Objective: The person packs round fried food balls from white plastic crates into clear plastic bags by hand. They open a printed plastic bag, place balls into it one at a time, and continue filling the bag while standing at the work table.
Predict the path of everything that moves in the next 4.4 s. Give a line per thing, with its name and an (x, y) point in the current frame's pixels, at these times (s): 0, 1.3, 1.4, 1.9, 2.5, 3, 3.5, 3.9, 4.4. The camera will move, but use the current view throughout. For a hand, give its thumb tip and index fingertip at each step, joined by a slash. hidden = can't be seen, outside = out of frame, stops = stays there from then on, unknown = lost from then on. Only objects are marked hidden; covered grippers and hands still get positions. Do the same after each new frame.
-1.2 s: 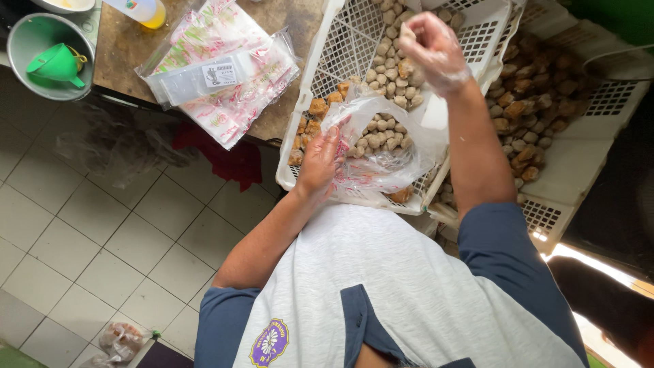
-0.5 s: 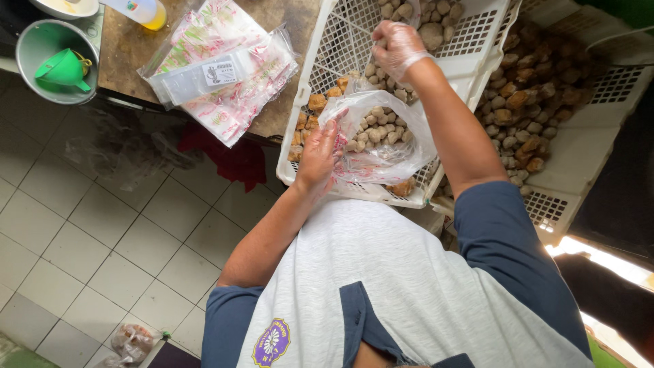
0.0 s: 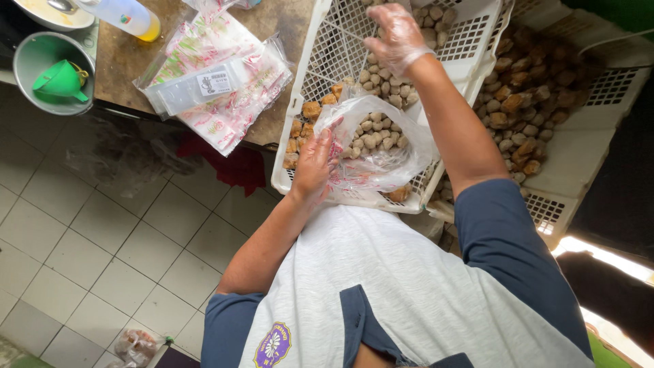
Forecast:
small grey meatball: hidden hidden hidden (398, 54) (394, 118) hidden hidden hidden hidden
left hand: (326, 131)/(341, 121) (352, 148)/(369, 148) (351, 145)/(367, 144) (340, 139)/(357, 130) (338, 137)/(353, 134) (359, 150)/(373, 152) (360, 136)/(375, 128) (379, 159)/(383, 168) (349, 135)/(366, 127)
right hand: (365, 41)/(368, 15) (404, 64)/(397, 54) (401, 59)/(398, 50) (380, 61)/(381, 56) (388, 112)/(381, 98) (367, 59)/(369, 46) (401, 134)/(398, 120) (372, 77)/(371, 66) (395, 108)/(399, 95)

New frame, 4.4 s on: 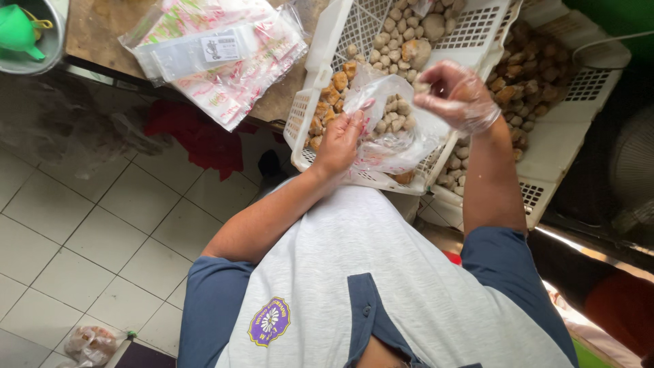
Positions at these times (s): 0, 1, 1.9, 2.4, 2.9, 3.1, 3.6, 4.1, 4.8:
clear printed plastic bag: (390, 123) (397, 123) (388, 124) (395, 124) (393, 124) (396, 124) (389, 122) (391, 126) (385, 144)
left hand: (362, 115)/(378, 108) (370, 127)/(382, 121) (379, 157)/(381, 156) (373, 144)/(385, 140) (374, 153)/(380, 150) (373, 136)/(381, 131) (381, 161)/(377, 164) (387, 168)/(389, 167) (379, 161)/(376, 163)
right hand: (408, 90)/(413, 78) (414, 50)/(413, 50) (374, 32)/(372, 28) (408, 87)/(407, 82) (385, 50)/(385, 40) (405, 66)/(408, 59) (372, 59)/(370, 50) (355, 66)/(361, 53) (347, 93)/(341, 77)

